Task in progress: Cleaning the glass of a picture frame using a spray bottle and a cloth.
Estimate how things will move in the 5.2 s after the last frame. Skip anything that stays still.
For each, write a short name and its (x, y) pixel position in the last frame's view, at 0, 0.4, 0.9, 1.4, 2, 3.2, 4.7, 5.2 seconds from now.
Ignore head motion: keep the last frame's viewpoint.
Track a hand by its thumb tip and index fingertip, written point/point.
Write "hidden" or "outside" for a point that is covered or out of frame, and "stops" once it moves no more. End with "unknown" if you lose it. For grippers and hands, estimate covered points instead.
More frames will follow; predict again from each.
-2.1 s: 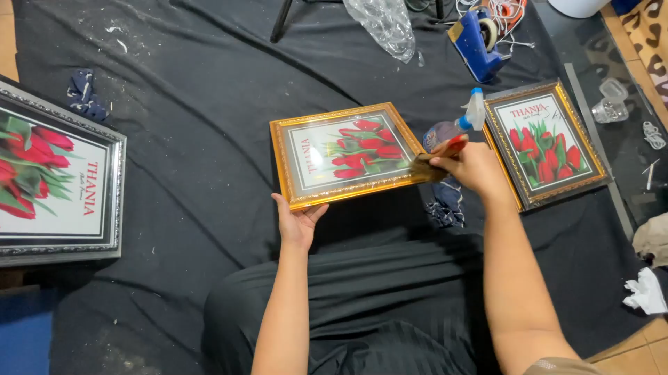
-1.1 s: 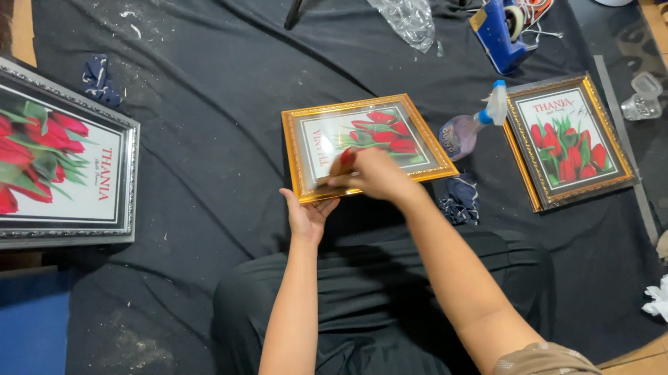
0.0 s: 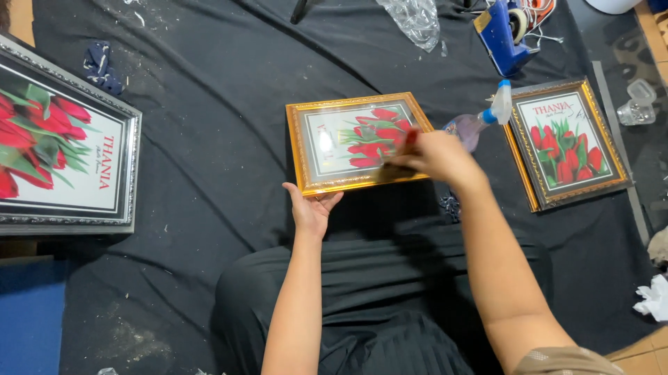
gold picture frame with tulip print: (362, 142) (367, 144) (369, 146) (355, 150) (366, 163) (373, 137) stops
paintbrush with red-tipped wooden handle: (402, 155) (316, 176) (516, 156) (444, 195) (448, 200) (479, 193) (374, 179) (344, 180)
left hand: (278, 180)/(313, 172) (278, 183)/(311, 174) (278, 182)/(310, 177) (299, 174)/(299, 183) (273, 153)/(284, 158) (312, 181)/(334, 181) (310, 183)/(335, 185) (303, 184)/(331, 183)
right hand: (400, 162)/(412, 159) (312, 186)/(329, 185) (510, 142)/(513, 154) (437, 165)/(432, 174) (450, 166)/(436, 168) (481, 179)/(471, 179) (367, 193)/(366, 189) (339, 196)/(343, 191)

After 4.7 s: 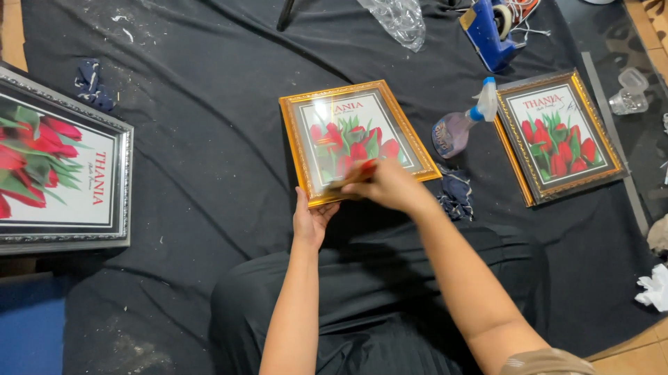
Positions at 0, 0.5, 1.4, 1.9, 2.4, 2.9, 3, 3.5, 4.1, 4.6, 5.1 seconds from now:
gold picture frame with tulip print: (353, 140) (351, 138) (350, 138) (352, 139) (348, 142) (348, 145) (350, 146) (354, 165) (367, 132) (366, 138) (366, 140)
paintbrush with red-tipped wooden handle: (353, 178) (323, 180) (349, 176) (361, 168) (408, 166) (435, 174) (432, 173) (441, 163) (425, 180) (412, 187) (395, 171)
left hand: (294, 185)/(321, 185) (288, 186)/(317, 184) (268, 194)/(311, 183) (289, 185)/(312, 187) (285, 190)/(309, 190) (306, 186)/(311, 195) (308, 186)/(311, 196) (283, 196)/(285, 200) (292, 182)/(322, 186) (280, 180)/(318, 176) (287, 179)/(319, 181)
right hand: (346, 192)/(346, 188) (318, 196)/(323, 192) (344, 188)/(350, 188) (355, 179)/(363, 172) (397, 167)/(407, 164) (414, 169)/(413, 169) (419, 159)/(403, 169) (431, 149)/(415, 155) (403, 162)/(404, 159) (399, 179)/(400, 181) (384, 177)/(390, 166)

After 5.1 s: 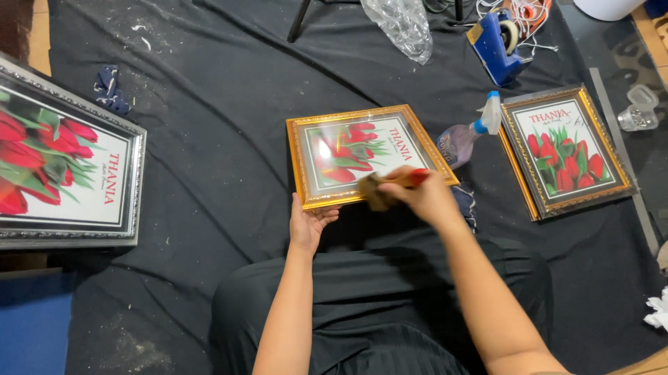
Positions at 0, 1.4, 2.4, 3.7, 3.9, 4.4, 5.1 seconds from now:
gold picture frame with tulip print: (366, 154) (361, 157) (363, 159) (355, 169) (353, 171) (349, 162) (349, 162)
paintbrush with red-tipped wooden handle: (390, 185) (399, 178) (327, 200) (439, 179) (412, 195) (381, 192) (348, 183)
left hand: (289, 191)/(321, 193) (278, 195)/(313, 193) (286, 202)/(311, 199) (297, 212)/(298, 222) (302, 219)/(297, 229) (399, 210)/(389, 194) (346, 176)/(344, 185)
right hand: (380, 191)/(386, 180) (390, 183)/(391, 177) (323, 212)/(325, 201) (435, 184)/(436, 178) (407, 205)/(408, 194) (394, 214)/(384, 197) (411, 194)/(411, 189)

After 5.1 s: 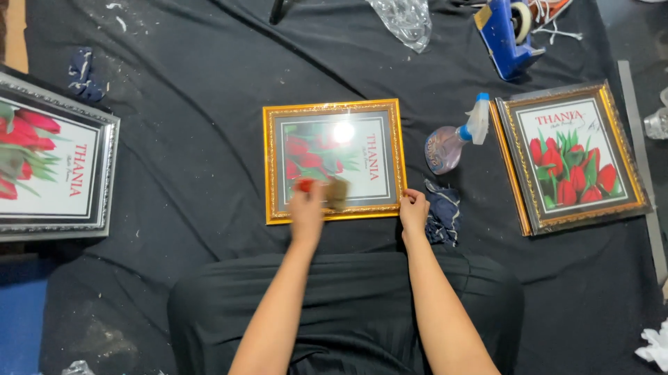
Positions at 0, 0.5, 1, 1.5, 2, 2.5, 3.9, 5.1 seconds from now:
paintbrush with red-tipped wooden handle: (322, 191) (366, 199) (369, 167) (295, 148) (249, 135) (334, 122) (260, 104) (257, 157)
left hand: (319, 184)/(319, 191) (367, 191)/(364, 190) (372, 158)/(368, 158) (303, 146)/(302, 140) (254, 137)/(254, 135) (336, 116)/(330, 125) (263, 103)/(259, 104) (260, 155)/(257, 152)

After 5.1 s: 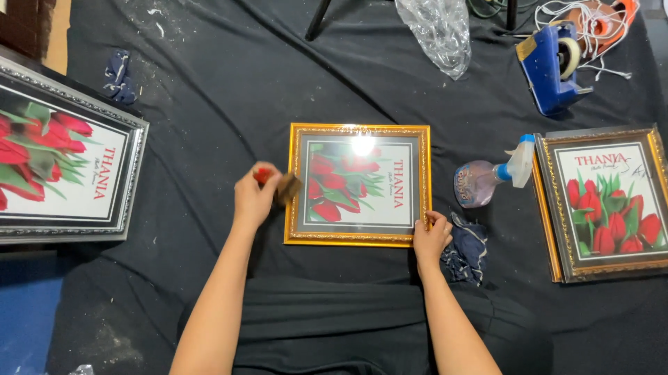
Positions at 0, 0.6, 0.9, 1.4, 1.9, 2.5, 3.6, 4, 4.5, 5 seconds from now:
paintbrush with red-tipped wooden handle: (278, 183) (274, 191) (287, 131) (244, 229) (244, 208) stops
clear spray bottle with blue and white nozzle: (487, 178) (487, 178) (487, 178) (487, 178) (487, 178) (471, 212) (384, 259) (349, 268) (403, 260) (422, 275)
left hand: (280, 177)/(278, 175) (275, 178)/(272, 179) (288, 130)/(287, 128) (242, 220)/(240, 222) (233, 228)/(236, 232) (276, 247)/(261, 223) (299, 236)/(286, 220) stops
right hand: (417, 222)/(428, 214) (415, 222)/(427, 214) (419, 218)/(429, 210) (418, 227)/(427, 219) (428, 245)/(430, 242) (477, 198)/(496, 203) (366, 228)/(381, 226) (318, 249)/(335, 242) (398, 218)/(406, 230) (393, 245)/(408, 233)

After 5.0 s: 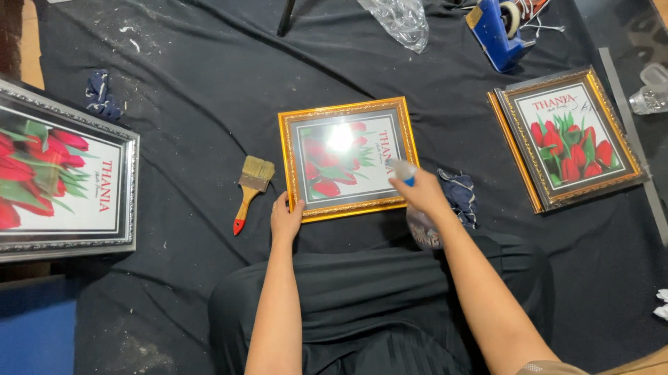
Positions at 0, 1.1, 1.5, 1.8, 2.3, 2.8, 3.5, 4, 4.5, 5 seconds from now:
clear spray bottle with blue and white nozzle: (417, 208) (485, 122) stops
navy cloth with white stitching: (458, 197) (452, 192) (448, 175) (424, 214) (393, 182) (409, 184) (376, 192) (374, 185) (385, 200) (377, 194)
left hand: (303, 202)/(287, 194) (320, 227)/(284, 191) (323, 208)/(302, 190) (385, 191)/(388, 193) (354, 179)/(360, 171) (374, 175)/(364, 175) (360, 183)/(360, 176) (339, 190)/(328, 165) (340, 190)/(331, 189) (419, 231)/(419, 210)
right hand: (390, 181)/(400, 173) (443, 212)/(458, 198) (469, 176)/(465, 163) (430, 207)/(427, 196) (444, 174)/(434, 188) (466, 157)/(463, 171) (434, 157)/(417, 195) (409, 197)/(412, 158) (429, 168)/(420, 173) (394, 189)/(389, 186)

